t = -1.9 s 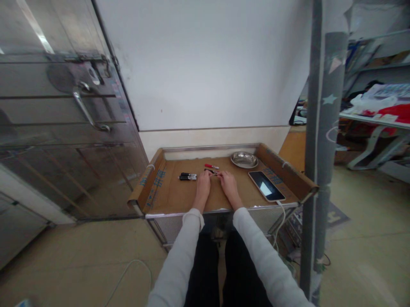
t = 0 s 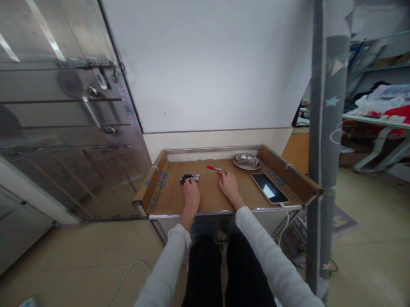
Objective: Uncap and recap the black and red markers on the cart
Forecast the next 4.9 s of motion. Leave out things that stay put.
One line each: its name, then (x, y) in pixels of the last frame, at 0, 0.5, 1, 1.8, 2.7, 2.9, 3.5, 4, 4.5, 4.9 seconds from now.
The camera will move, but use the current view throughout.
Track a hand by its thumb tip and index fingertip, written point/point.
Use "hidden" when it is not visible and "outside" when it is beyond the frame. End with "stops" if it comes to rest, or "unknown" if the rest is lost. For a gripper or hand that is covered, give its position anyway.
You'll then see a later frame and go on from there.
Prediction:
red marker: (215, 169) (215, 169) (215, 169) (216, 168) (208, 178) (190, 185) (182, 186) (186, 189) (211, 170) (210, 159)
left hand: (195, 185)/(197, 181) (210, 173)/(213, 171) (214, 177)/(218, 175) (215, 174)/(220, 166) (211, 180)/(212, 178) (195, 187)/(196, 184) (201, 194)/(203, 193) (183, 191)/(182, 189) (211, 168)/(211, 163) (207, 153)/(207, 148)
right hand: (222, 178)/(221, 175) (222, 176)/(223, 176) (222, 178)/(219, 177) (225, 178)/(221, 178) (217, 184)/(217, 167) (219, 184)/(218, 174) (220, 187)/(219, 181) (220, 185)/(216, 183) (210, 172)/(206, 174) (219, 174)/(216, 170)

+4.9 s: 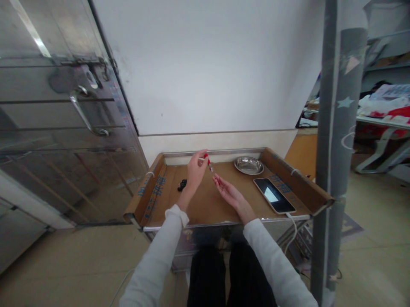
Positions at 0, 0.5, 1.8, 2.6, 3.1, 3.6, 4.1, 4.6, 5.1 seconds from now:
red marker: (210, 165) (210, 181) (216, 181) (216, 181) (216, 181) (216, 181) (216, 179) stops
black marker: (181, 189) (181, 189) (186, 190) (209, 181) (215, 187) (217, 186) (217, 183) stops
black marker: (183, 185) (183, 185) (183, 185) (183, 185) (183, 185) (183, 185) (183, 185) (187, 186) (195, 191)
left hand: (206, 158)/(207, 152) (206, 181)/(210, 182) (182, 193)/(182, 190) (204, 180)/(203, 175) (211, 188)/(213, 187) (214, 191)/(216, 190) (214, 185)/(216, 186) (203, 182)/(204, 181) (193, 193)/(195, 191)
right hand: (220, 179)/(216, 176) (215, 185)/(212, 183) (221, 194)/(218, 194) (218, 186)/(215, 184) (221, 186)/(218, 182) (221, 192)/(220, 192) (223, 186)/(220, 186) (224, 184)/(221, 182) (210, 185)/(208, 185)

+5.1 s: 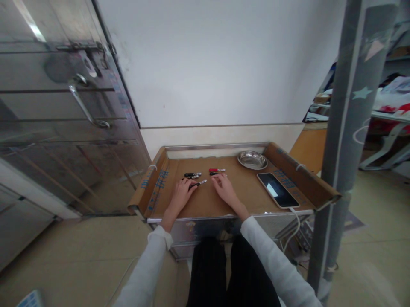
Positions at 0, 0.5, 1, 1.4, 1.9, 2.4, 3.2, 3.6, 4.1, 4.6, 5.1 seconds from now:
black marker: (198, 184) (217, 179) (210, 181) (214, 181) (219, 180) stops
black marker: (192, 177) (192, 177) (192, 177) (192, 177) (192, 177) (195, 179) (219, 184) (219, 180) (217, 181) (222, 182) (221, 180)
left hand: (196, 186)/(197, 184) (215, 178)/(215, 171) (205, 177)/(203, 174) (211, 181)/(214, 179) (215, 182)/(217, 182) (198, 181)/(197, 177) (219, 183)/(220, 175) (210, 177)/(208, 173) (213, 183)/(216, 180) (220, 186)/(221, 185) (214, 182)/(216, 179)
right hand: (213, 179)/(211, 179) (218, 181)/(216, 178) (227, 181)/(226, 177) (218, 186)/(214, 182) (225, 181)/(223, 182) (228, 181)/(226, 182) (219, 181)/(217, 181) (230, 181)/(228, 179) (221, 184)/(215, 181) (227, 186)/(225, 185) (229, 180)/(227, 179)

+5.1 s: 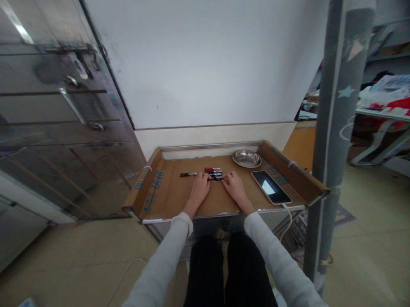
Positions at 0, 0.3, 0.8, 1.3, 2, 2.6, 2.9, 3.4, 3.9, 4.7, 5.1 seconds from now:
black marker: (188, 175) (188, 175) (188, 175) (211, 177) (209, 181) (213, 182) (215, 182) (215, 182) (215, 182) (216, 182) (216, 179)
left hand: (209, 181)/(211, 178) (210, 181)/(210, 179) (189, 176)/(188, 176) (215, 179)/(213, 172) (205, 175)/(201, 174) (210, 183)/(211, 181) (213, 185)/(214, 185) (196, 178)/(198, 177) (194, 180)/(194, 179) (212, 183)/(211, 185) (212, 183)/(212, 183)
right hand: (224, 179)/(222, 178) (225, 180)/(222, 180) (223, 182)/(220, 182) (214, 178)/(212, 177) (222, 180)/(220, 176) (215, 186)/(211, 180) (219, 184)/(220, 185) (232, 179)/(232, 178) (231, 180)/(231, 180) (221, 183)/(222, 184) (221, 179)/(220, 178)

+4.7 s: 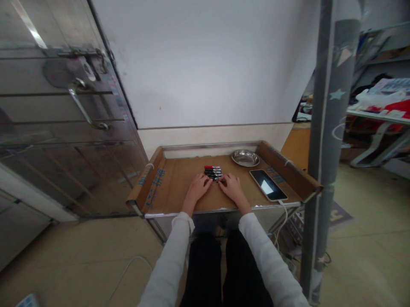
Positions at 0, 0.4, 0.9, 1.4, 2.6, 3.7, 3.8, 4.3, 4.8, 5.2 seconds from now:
black marker: (215, 177) (215, 177) (215, 177) (215, 177) (215, 177) (214, 176) (214, 176) (213, 180) (212, 179) (194, 175)
black marker: (215, 180) (215, 177) (215, 176) (214, 179) (194, 174) stops
left hand: (211, 181)/(210, 183) (212, 181)/(211, 181) (211, 177)/(212, 176) (215, 182)/(215, 177) (195, 175)/(196, 173) (211, 180)/(211, 180) (212, 180)/(212, 180) (215, 182)/(215, 177) (213, 179)/(214, 177) (196, 175)/(197, 175)
right hand: (221, 182)/(221, 182) (220, 177)/(219, 176) (219, 177)/(217, 176) (223, 176)/(220, 175) (224, 178)/(222, 177) (219, 179)/(219, 179) (218, 180)/(217, 180) (226, 177)/(224, 176) (219, 180)/(216, 174) (221, 178)/(217, 169)

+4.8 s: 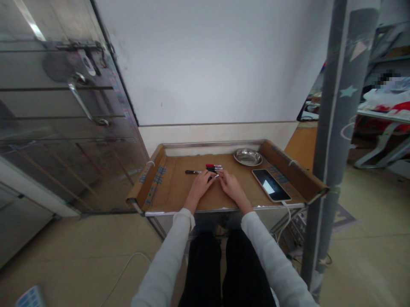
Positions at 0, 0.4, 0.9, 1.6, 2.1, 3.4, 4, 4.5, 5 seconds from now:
black marker: (215, 171) (215, 171) (215, 171) (217, 173) (216, 174) (211, 176) (191, 176) stops
black marker: (213, 178) (195, 173) (194, 173) stops
left hand: (215, 178)/(216, 176) (198, 174)/(198, 173) (193, 175)/(196, 171) (210, 175)/(211, 174) (214, 178)/(213, 177) (211, 177)/(211, 174) (204, 175)/(205, 172) (211, 171)/(211, 171) (215, 172)/(215, 172)

